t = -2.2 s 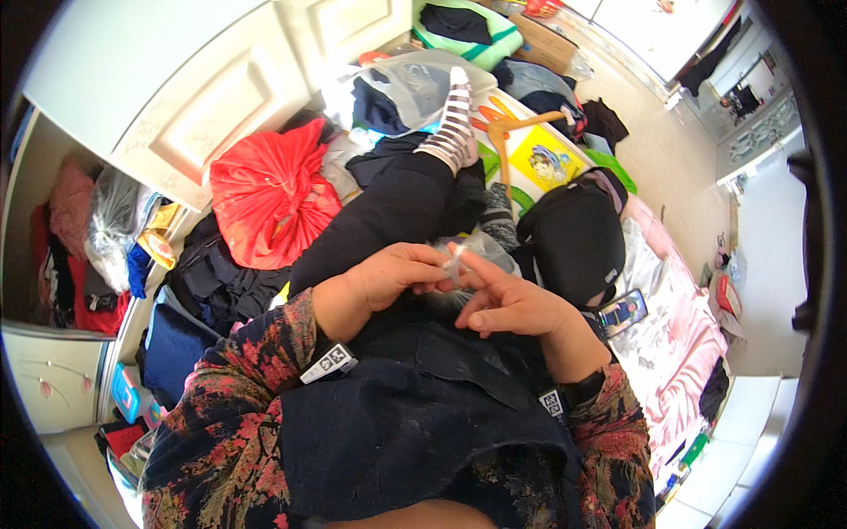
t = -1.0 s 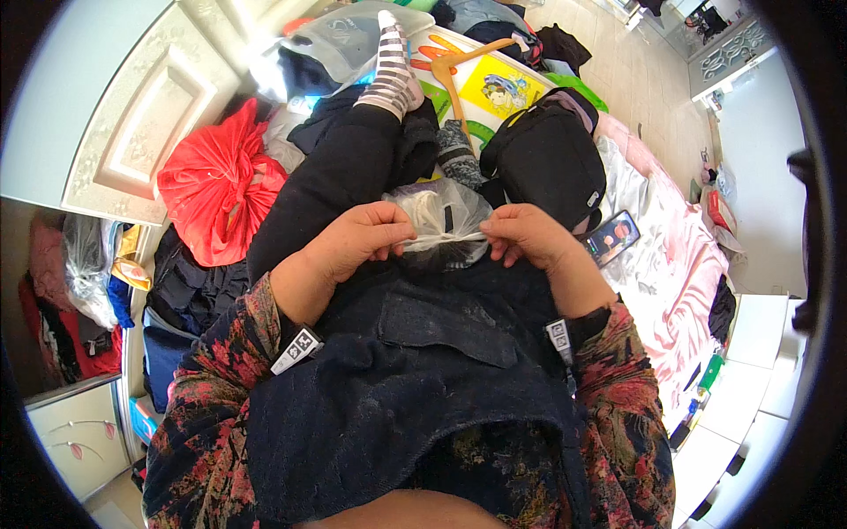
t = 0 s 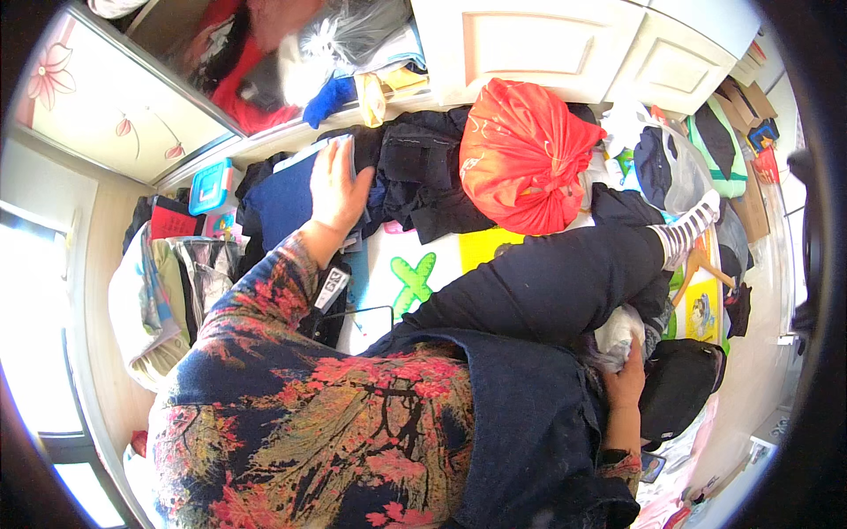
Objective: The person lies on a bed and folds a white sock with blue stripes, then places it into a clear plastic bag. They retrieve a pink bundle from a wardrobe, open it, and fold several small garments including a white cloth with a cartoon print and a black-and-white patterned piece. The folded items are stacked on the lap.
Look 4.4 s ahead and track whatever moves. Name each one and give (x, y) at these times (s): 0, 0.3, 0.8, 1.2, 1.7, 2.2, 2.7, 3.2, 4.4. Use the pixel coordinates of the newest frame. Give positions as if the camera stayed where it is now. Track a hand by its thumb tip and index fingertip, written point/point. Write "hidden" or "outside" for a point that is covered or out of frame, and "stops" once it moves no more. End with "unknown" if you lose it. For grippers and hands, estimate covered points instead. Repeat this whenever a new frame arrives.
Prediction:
small clear plastic bag of socks: (614, 339) (617, 343) (612, 336) (608, 333) (603, 339) (607, 335) (618, 341) (607, 138) outside
left hand: (371, 172)/(353, 141) (359, 205)/(323, 173) (552, 312)/outside (534, 196)/(522, 132) (514, 208)/(502, 167) unknown
right hand: (604, 362)/(636, 331) (602, 365)/(637, 334) (598, 364)/(633, 331) (597, 363)/(632, 331) (590, 365)/(624, 337) (594, 362)/(629, 332) (625, 343)/(639, 331) (624, 136)/(628, 96) outside

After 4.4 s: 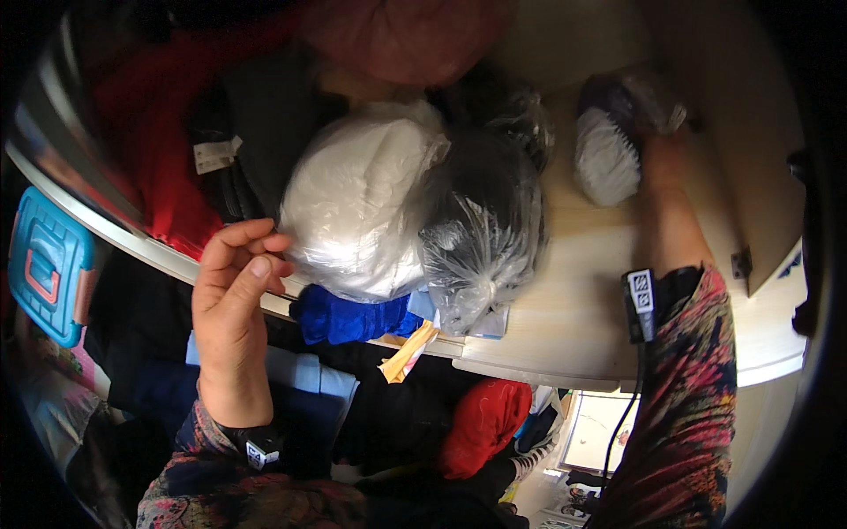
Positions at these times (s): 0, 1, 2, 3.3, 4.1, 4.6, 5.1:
frosted zip bag with dark garment: hidden hidden hidden (470, 198) (450, 286) (518, 419) (549, 484)
left hand: (264, 262)/(266, 223) (244, 271)/(247, 231) (188, 331)/(196, 268) (190, 328)/(201, 276) (188, 320)/(200, 270) (161, 296)/(190, 248) (232, 313)/(249, 269)
right hand: (641, 123)/(656, 119) (519, 107)/(530, 104) (487, 93)/(497, 88) (548, 241)/(562, 247) (458, 366)/(497, 320) (453, 319)/(463, 290) (582, 471)/(609, 452)

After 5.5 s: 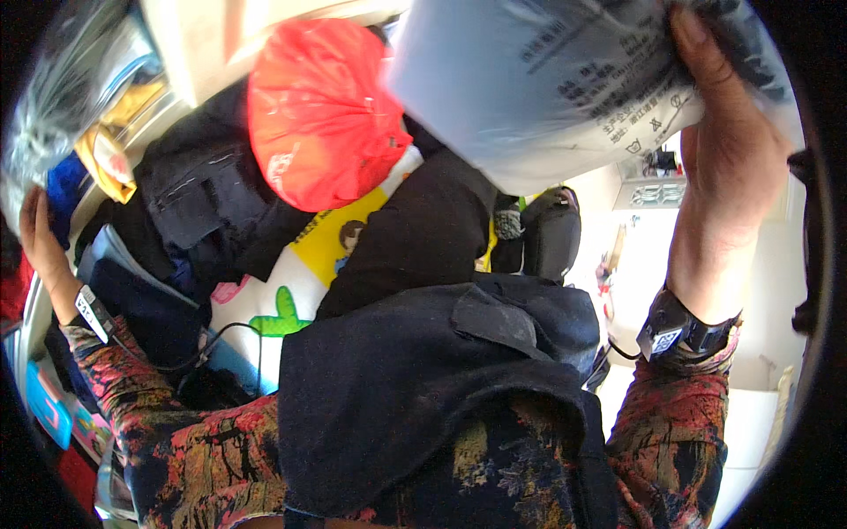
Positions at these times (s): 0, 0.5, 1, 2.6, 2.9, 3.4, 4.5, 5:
frosted zip bag with dark garment: (556, 79) (620, 235) (514, 238) (499, 237) (501, 239) stops
large knotted clear bag of black clothes: (66, 93) (66, 93) (66, 93) (78, 104) (89, 132) (116, 126) (156, 181) (161, 174)
left hand: (39, 197)/(36, 186) (42, 228)/(33, 214) (176, 299)/(125, 272) (114, 165)/(88, 176) (64, 171)/(53, 189) (109, 167)/(87, 149) (224, 237)/(206, 190) (158, 238)/(108, 217)
right hand: (683, 38)/(695, 11) (655, 242)/(664, 238) (551, 235)/(539, 230) (521, 251)/(519, 238) (524, 247)/(522, 237) (530, 239)/(522, 235) stops

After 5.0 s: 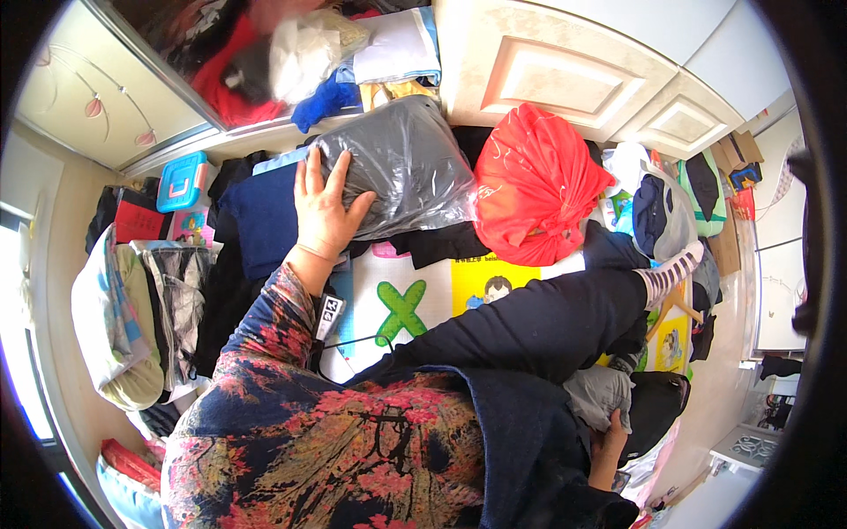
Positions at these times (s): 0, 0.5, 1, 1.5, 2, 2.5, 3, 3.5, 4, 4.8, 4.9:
frosted zip bag with dark garment: (600, 397) (612, 389) (663, 352) (614, 341) (549, 346) (557, 352) (623, 395) (550, 329) (568, 353) (540, 351) (532, 336)
large knotted clear bag of black clothes: (394, 165) (413, 177) (451, 210) stops
left hand: (365, 198)/(347, 158) (368, 187)/(351, 144) (585, 342)/(625, 251) (595, 355)/(632, 298) (500, 347)/(550, 263) (517, 289)/(521, 275) (513, 323)/(523, 321) (485, 204)/(496, 199) (509, 239)/(516, 230) (529, 370)/(561, 278) (535, 360)/(562, 275)
right hand: (619, 408)/(616, 407) (642, 404)/(648, 397) (708, 385)/(713, 360) (662, 377)/(673, 323) (600, 366)/(604, 345) (612, 362)/(620, 342) (544, 357)/(557, 355) (595, 368)/(601, 373) (614, 406)/(626, 402) (529, 372)/(564, 325) (521, 362)/(555, 322)

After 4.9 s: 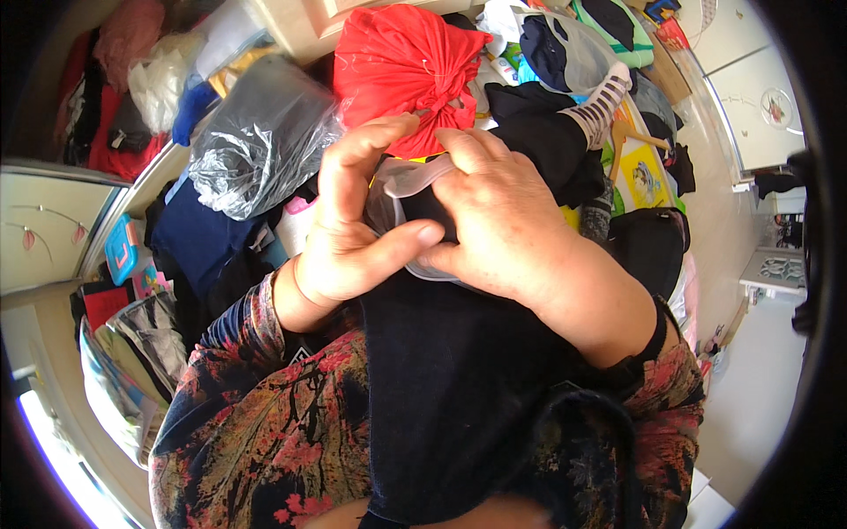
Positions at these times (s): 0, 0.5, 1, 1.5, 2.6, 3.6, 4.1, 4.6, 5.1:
frosted zip bag with dark garment: (417, 212) (425, 221) (452, 223) (468, 231) (554, 279) (489, 215) (502, 164) (498, 159) (495, 164)
left hand: (421, 234)/(398, 128) (379, 203)/(379, 158) (360, 183)/(366, 150) (389, 166)/(397, 126) (563, 272)/(574, 261) (370, 172)/(370, 106) (427, 215)/(424, 138) (452, 170)/(448, 134) (444, 171)/(437, 136)
right hand: (435, 246)/(450, 187) (452, 241)/(466, 186) (563, 307)/(563, 192) (560, 266)/(565, 244) (592, 292)/(610, 285) (558, 280)/(561, 219) (557, 232)/(541, 177) (537, 187)/(529, 161) (530, 190)/(521, 167)

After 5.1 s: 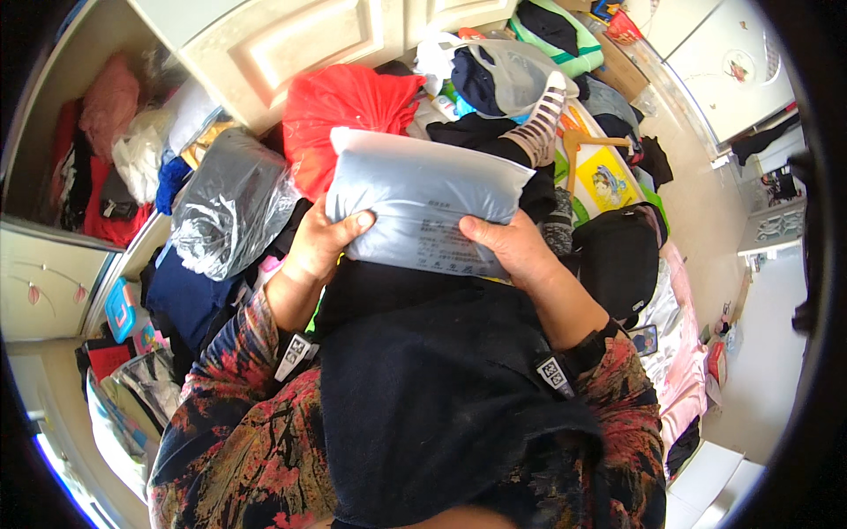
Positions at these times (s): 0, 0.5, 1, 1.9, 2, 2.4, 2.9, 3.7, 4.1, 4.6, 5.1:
frosted zip bag with dark garment: (426, 202) (477, 260) (566, 231) (556, 232) (556, 233) (562, 228) (573, 230) (540, 250) (537, 246) (365, 216) (211, 206)
left hand: (373, 219)/(372, 186) (368, 256)/(375, 213) (451, 171)/(454, 151) (454, 181)/(453, 159) (453, 185)/(452, 160) (452, 197)/(448, 162) (453, 200)/(450, 162) (515, 259)/(519, 211) (519, 251)/(532, 208) (301, 226)/(336, 156) (197, 223)/(205, 168)
right hand: (462, 221)/(457, 200) (532, 287)/(518, 250) (572, 252)/(566, 246) (584, 251)/(567, 250) (581, 254)/(569, 250) (580, 257)/(579, 242) (603, 257)/(599, 241) (602, 274)/(575, 255) (596, 278)/(571, 258) (513, 232)/(479, 165) (212, 231)/(210, 179)

